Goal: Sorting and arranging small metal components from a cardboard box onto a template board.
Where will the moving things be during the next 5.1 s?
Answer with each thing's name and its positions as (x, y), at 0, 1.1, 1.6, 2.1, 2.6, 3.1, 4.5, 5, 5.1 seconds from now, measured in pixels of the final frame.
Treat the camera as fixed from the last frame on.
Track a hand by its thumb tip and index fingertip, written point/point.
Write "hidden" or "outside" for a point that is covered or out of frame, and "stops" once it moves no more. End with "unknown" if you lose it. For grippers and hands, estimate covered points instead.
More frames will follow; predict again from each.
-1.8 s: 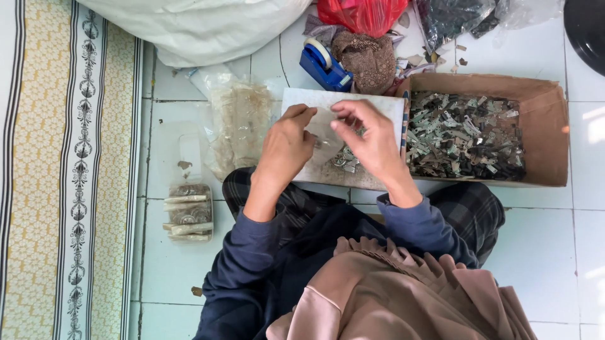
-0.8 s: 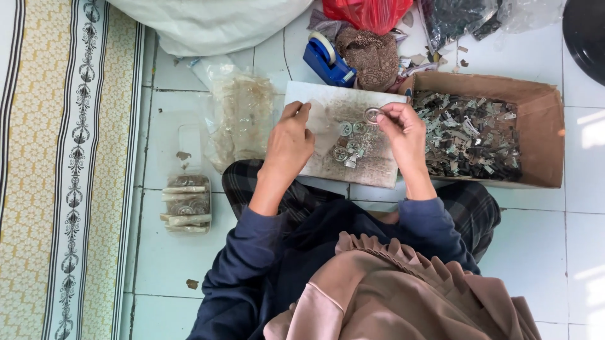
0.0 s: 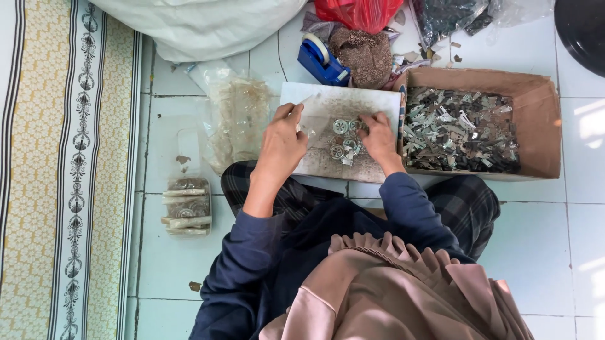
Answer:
left hand: (297, 132)/(302, 102) (290, 134)/(297, 100) (294, 134)/(300, 101) (293, 129)/(299, 91) (290, 128)/(291, 93) (296, 128)/(298, 92) (306, 126)/(310, 88) (300, 132)/(307, 101) (303, 135)/(311, 102)
right hand: (358, 131)/(361, 116) (347, 107)/(348, 97) (350, 124)/(352, 119) (353, 95)/(353, 85) (335, 146)/(340, 141) (336, 157)/(338, 149) (337, 154)/(342, 139) (335, 155)/(344, 142) (337, 155)/(347, 144)

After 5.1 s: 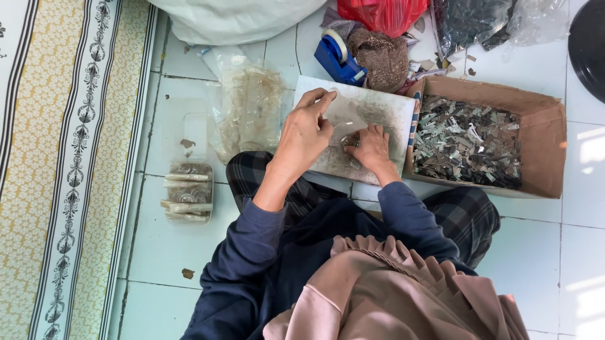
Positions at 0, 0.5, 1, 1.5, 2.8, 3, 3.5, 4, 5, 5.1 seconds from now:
small clear plastic bag: (344, 114) (346, 106) (354, 103) (349, 102) (346, 100) (353, 98) (355, 103) (353, 103) (348, 104) (354, 104)
round metal disc: (353, 143) (376, 100) hidden hidden hidden hidden hidden hidden hidden hidden
left hand: (323, 123)/(334, 92) (323, 123)/(330, 93) (332, 117)/(343, 75) (328, 115)/(337, 74) (325, 113)/(333, 77) (329, 112)/(338, 74) (332, 113)/(342, 77) (332, 123)/(341, 89) (324, 117)/(330, 82) (331, 120)/(338, 81)
right hand: (345, 151)/(356, 141) (377, 102)/(395, 90) (355, 139)/(359, 129) (348, 152)/(361, 146) (343, 162)/(363, 132) (346, 163)/(357, 146) (350, 157)/(353, 150) (390, 127)/(390, 117) (353, 148)/(353, 139) (351, 148)/(353, 141)

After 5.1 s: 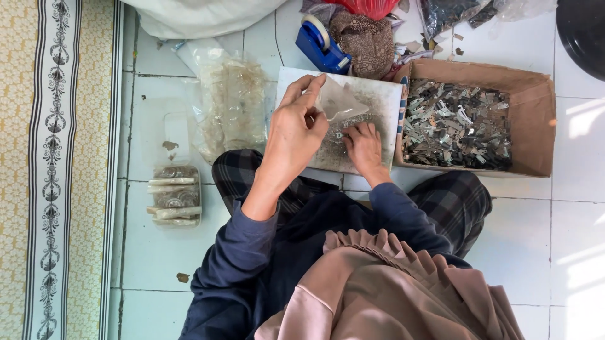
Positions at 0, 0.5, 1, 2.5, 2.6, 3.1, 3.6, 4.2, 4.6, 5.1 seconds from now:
small flat metal plate: hidden hidden hidden (364, 126) (364, 126) (364, 126) (364, 126) (367, 130) (360, 110) hidden
left hand: (316, 117)/(322, 75) (314, 119)/(318, 80) (314, 121)/(316, 87) (315, 120)/(318, 82) (321, 118)/(326, 74) (320, 112)/(323, 71) (319, 114)/(322, 77) (320, 118)/(323, 82) stops
right hand: (342, 140)/(344, 133) (351, 147)/(359, 143) (356, 140)/(361, 135) (378, 102)/(388, 92) (379, 99)/(387, 92) (382, 101)/(385, 98) (357, 136)/(364, 125) (356, 133)/(360, 130) (341, 104)/(349, 89) (346, 99)/(355, 92)

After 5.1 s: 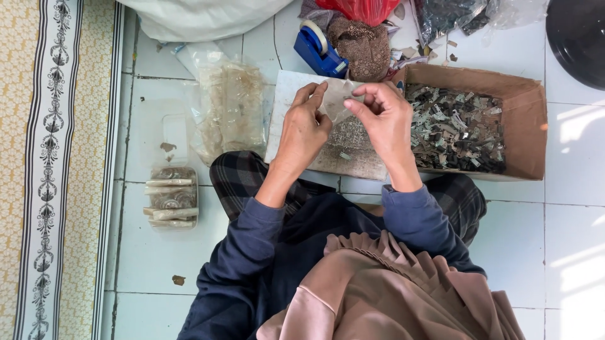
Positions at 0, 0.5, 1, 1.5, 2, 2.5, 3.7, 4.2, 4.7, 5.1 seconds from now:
small clear plastic bag: (338, 101) (349, 95) (333, 104) (325, 108) (333, 94) (339, 84) (336, 141) (336, 132) stops
small flat metal plate: (346, 156) (348, 155) (359, 142) hidden hidden hidden hidden hidden hidden hidden
left hand: (320, 118)/(323, 82) (327, 112)/(330, 69) (314, 119)/(314, 83) (300, 115)/(298, 79) (284, 115)/(271, 91) (296, 135)/(292, 118) (319, 147)/(336, 126) (318, 163)/(328, 150) (317, 151)/(317, 154) (317, 154)/(315, 146)
right hand: (347, 99)/(356, 92) (346, 156)/(352, 147) (357, 143)/(360, 141) (356, 115)/(348, 84) (336, 111)/(334, 106) (347, 94)/(350, 90) (337, 153)/(340, 130) (349, 157)/(344, 147) (348, 147)/(351, 142) (348, 152)/(354, 137)

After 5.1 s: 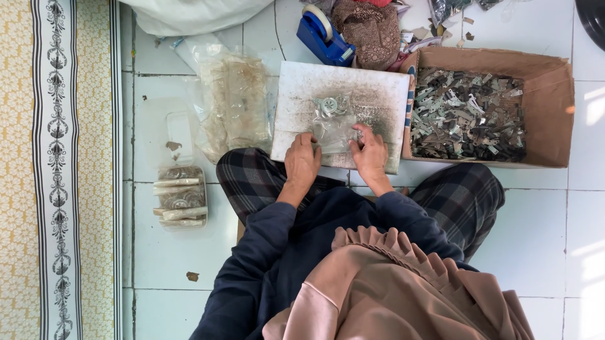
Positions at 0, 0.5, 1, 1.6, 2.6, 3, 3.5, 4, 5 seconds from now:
left hand: (318, 148)/(314, 141) (343, 171)/(338, 142) (341, 173)/(343, 145) (335, 159)/(338, 144) (325, 135)/(320, 134) (324, 135)/(332, 128) (328, 146)/(330, 132) (324, 136)/(325, 133) (320, 135)/(322, 129)
right hand: (350, 144)/(355, 128) (343, 130)/(344, 120) (319, 120)/(326, 117) (342, 149)/(344, 134) (351, 133)/(354, 131) (348, 134)/(350, 129) (347, 137)/(346, 131) (351, 136)/(352, 132) (348, 137)/(352, 126)

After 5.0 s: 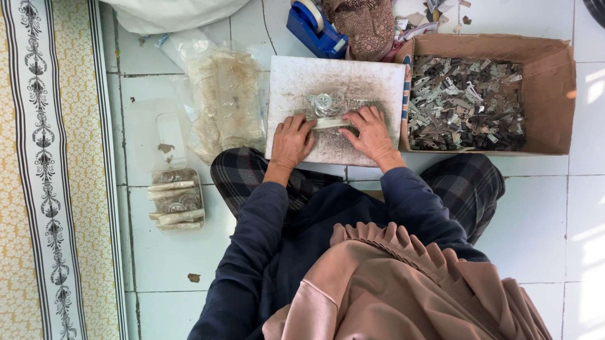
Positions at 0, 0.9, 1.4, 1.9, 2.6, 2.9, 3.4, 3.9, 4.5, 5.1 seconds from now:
small clear plastic bag: (327, 110) (328, 114) (329, 114) (327, 111) (326, 111) (325, 110) (325, 107) (320, 106) (323, 107) (283, 125)
left hand: (312, 129)/(313, 122) (314, 122)/(313, 118) (315, 123)/(320, 123) (314, 121)/(318, 121) (314, 121)/(318, 120) (314, 120)/(316, 120) (311, 116)/(315, 117) (309, 115)/(313, 114) (311, 114)/(304, 101) (269, 129)/(265, 120)
right hand: (341, 130)/(345, 119) (343, 120)/(353, 120) (348, 69)/(350, 64) (339, 51)/(340, 50) (348, 60)/(353, 59) (353, 63)/(354, 64) (351, 80)/(352, 80) (334, 105)/(336, 104) (333, 106)/(345, 100) (292, 122)/(301, 108)

